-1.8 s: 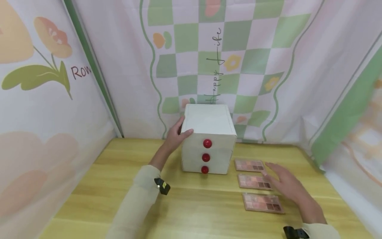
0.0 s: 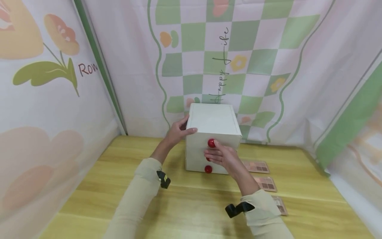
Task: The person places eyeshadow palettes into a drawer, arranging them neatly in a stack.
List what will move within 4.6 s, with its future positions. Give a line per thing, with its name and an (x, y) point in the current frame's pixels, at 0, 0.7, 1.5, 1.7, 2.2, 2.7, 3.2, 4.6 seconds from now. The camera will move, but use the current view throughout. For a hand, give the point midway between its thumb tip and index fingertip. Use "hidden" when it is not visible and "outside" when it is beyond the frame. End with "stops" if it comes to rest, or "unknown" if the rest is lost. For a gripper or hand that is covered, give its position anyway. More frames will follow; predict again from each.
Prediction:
white drawer with red knob: (213, 141) (212, 141) (213, 143) (213, 144) (213, 146) (213, 148) (213, 150) (214, 157)
right hand: (219, 144) (217, 142) (217, 144) (217, 146) (217, 149) (217, 155) (217, 160) (217, 174)

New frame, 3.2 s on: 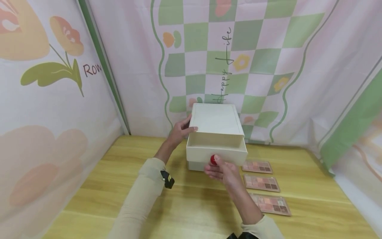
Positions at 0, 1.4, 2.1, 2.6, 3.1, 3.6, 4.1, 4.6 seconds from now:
white drawer with red knob: (216, 150) (216, 157) stops
right hand: (219, 160) (220, 174) (221, 177) (224, 182) (245, 187) (278, 178) (284, 161) (279, 161)

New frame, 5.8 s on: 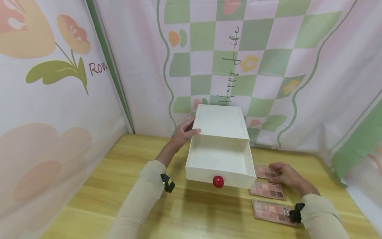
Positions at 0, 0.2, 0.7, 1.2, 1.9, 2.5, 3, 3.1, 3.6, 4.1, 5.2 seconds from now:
pink eyeshadow palette: (263, 172) (263, 172) (264, 173) (264, 173) (265, 171) (266, 165) (270, 158) (271, 157) (275, 150) (274, 149) (240, 150)
right hand: (277, 173) (277, 173) (278, 173) (279, 174) (280, 172) (281, 167) (288, 163) (289, 161) (295, 155) (295, 153) (260, 152)

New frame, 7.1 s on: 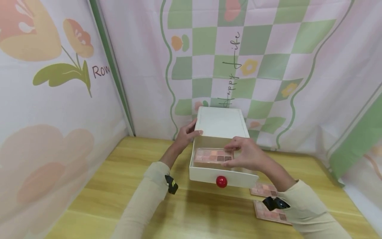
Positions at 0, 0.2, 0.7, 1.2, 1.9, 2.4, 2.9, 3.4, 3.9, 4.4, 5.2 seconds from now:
right hand: (231, 158) (230, 159) (229, 161) (229, 162) (234, 154) (247, 155) (263, 156) (276, 162) (287, 171) (285, 180) (282, 190)

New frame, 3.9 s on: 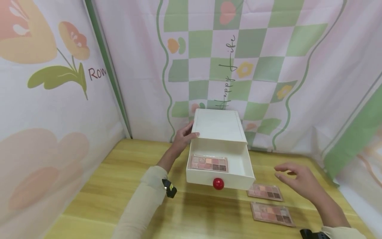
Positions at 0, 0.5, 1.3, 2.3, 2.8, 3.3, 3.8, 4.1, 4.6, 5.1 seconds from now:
pink eyeshadow palette: (265, 192) (265, 192) (266, 192) (266, 192) (265, 191) (267, 189) (270, 185) (271, 183) (273, 177) (274, 171)
right hand: (283, 172) (281, 181) (279, 191) (281, 193) (281, 193) (283, 191) (287, 188) (289, 186) (291, 180) (294, 174)

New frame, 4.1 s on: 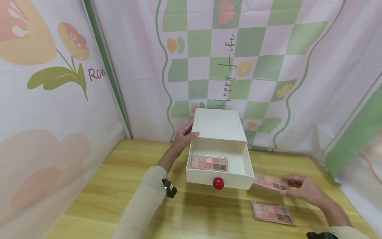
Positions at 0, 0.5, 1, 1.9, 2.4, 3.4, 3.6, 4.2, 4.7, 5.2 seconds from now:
pink eyeshadow palette: (270, 183) (273, 176) (273, 170) (276, 162) (269, 156) (240, 152) (235, 152) (224, 154) (213, 156) (209, 158)
right hand: (289, 185) (292, 179) (295, 173) (299, 165) (291, 160) (260, 154) (256, 154) (244, 154) (233, 157) (227, 160)

